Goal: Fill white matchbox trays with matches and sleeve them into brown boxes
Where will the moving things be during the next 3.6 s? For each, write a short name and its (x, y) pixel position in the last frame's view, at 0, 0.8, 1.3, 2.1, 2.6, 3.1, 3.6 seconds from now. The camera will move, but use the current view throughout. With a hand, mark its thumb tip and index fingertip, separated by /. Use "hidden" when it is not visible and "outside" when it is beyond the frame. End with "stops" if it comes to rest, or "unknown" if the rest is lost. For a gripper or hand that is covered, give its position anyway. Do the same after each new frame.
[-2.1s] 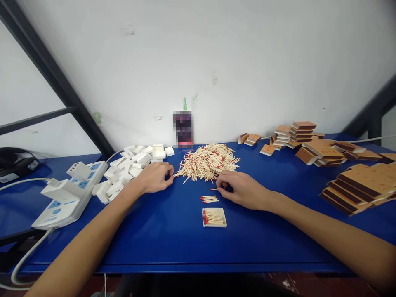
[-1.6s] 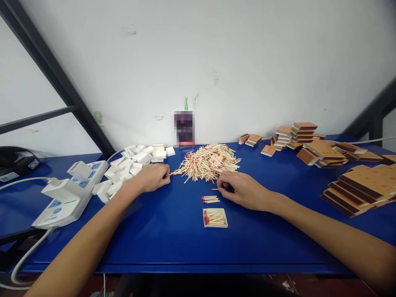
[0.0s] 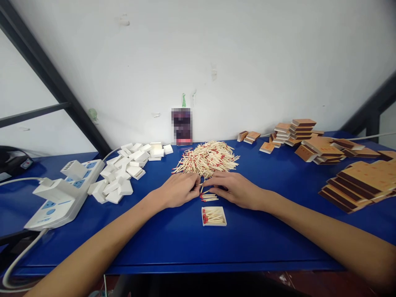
right hand: (211, 190)/(202, 189) (213, 190)/(209, 193) (211, 190)/(213, 191) (210, 186)/(210, 186) (217, 180)/(220, 183) stops

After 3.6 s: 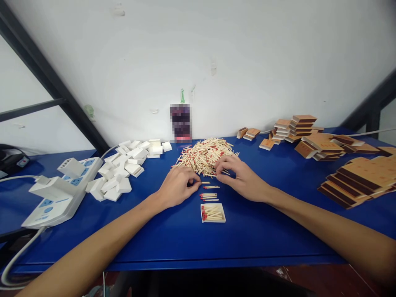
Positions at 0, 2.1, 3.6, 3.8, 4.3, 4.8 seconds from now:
left hand: (200, 183)/(200, 186) (192, 252)/(203, 242) (195, 193)/(203, 189) (195, 193)/(202, 189) (197, 193)/(202, 190) (198, 192)/(203, 193)
right hand: (217, 174)/(219, 179) (221, 185)/(224, 188) (211, 191)/(209, 194) (211, 191)/(209, 194) (210, 200)/(206, 194) (209, 199)/(206, 194)

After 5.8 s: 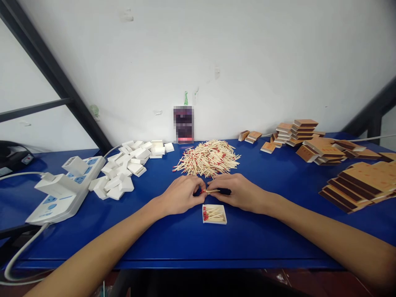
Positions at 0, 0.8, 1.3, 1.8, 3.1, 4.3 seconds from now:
small bunch of red-tipped matches: (210, 191) (216, 210) (212, 210) hidden hidden hidden
left hand: (207, 194)/(204, 194) (207, 194)/(206, 193) (206, 191)/(203, 193) (202, 187)/(200, 190) (203, 186)/(199, 190) (210, 217)/(207, 201)
right hand: (211, 193)/(208, 196) (217, 213)/(217, 216) (215, 214)/(219, 219) (221, 196)/(215, 198) (217, 219)/(212, 208) (214, 194)/(216, 195)

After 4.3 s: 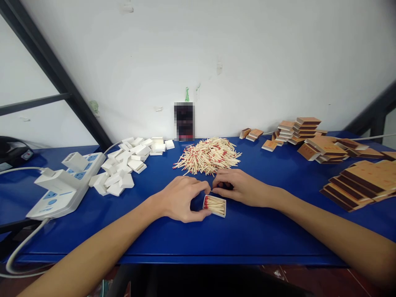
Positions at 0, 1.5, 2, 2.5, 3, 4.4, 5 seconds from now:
small bunch of red-tipped matches: hidden hidden hidden hidden (215, 174) (205, 176) (218, 179)
left hand: (210, 213)/(206, 198) (186, 173)/(186, 176) (194, 181)/(194, 182) (194, 181)/(195, 183) (194, 179)/(197, 177) (207, 181)/(213, 177) (200, 178)/(209, 181)
right hand: (214, 191)/(216, 192) (222, 177)/(219, 177) (216, 174)/(218, 175) (217, 173)/(219, 176) (215, 175)/(219, 180) (211, 181)/(214, 185) (226, 185)/(229, 189)

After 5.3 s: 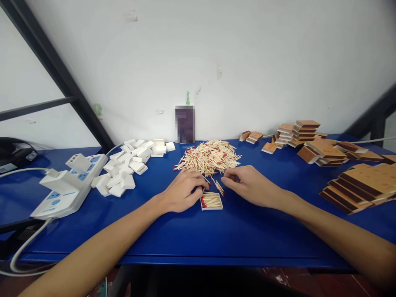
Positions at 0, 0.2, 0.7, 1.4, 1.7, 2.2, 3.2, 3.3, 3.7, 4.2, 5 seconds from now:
small bunch of red-tipped matches: (218, 186) (220, 189) (219, 189) (218, 189) (213, 190) (210, 191) (208, 193) (208, 193) (205, 192) stops
left hand: (202, 188)/(210, 192) (201, 193)/(210, 198) (200, 196)/(212, 195) (199, 190)/(207, 190) (199, 189)/(207, 190) (206, 195)/(207, 190) (206, 199)/(206, 197) (208, 197)/(206, 197) (204, 196)/(209, 192) (212, 222)/(204, 203) (196, 193)/(199, 193)
right hand: (222, 180)/(228, 189) (227, 187)/(214, 186) (221, 189)/(217, 189) (220, 190)/(222, 191) (215, 191)/(213, 191) (216, 190)/(220, 192) (216, 186)/(209, 188) (217, 185)/(209, 186) (212, 193)/(208, 191) stops

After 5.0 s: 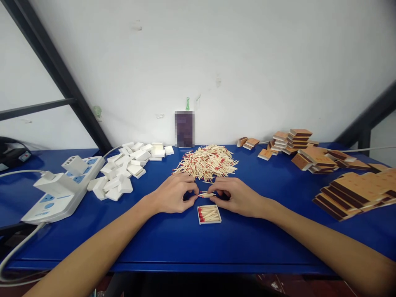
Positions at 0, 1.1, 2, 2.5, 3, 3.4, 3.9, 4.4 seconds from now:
small bunch of red-tipped matches: (206, 195) (207, 194) (208, 194) (208, 193) (208, 192) (207, 193) (211, 210) (211, 209)
left hand: (195, 197)/(197, 198) (201, 193)/(199, 194) (204, 196)/(202, 197) (204, 194)/(202, 195) (204, 194)/(201, 195) (206, 194)/(202, 194) (208, 228)/(203, 209) (207, 225)/(203, 210)
right hand: (212, 197)/(209, 197) (211, 195)/(208, 194) (210, 194)/(209, 196) (210, 194)/(211, 196) (210, 193)/(210, 195) (211, 194)/(212, 197) (215, 212)/(215, 215) (213, 213)/(213, 213)

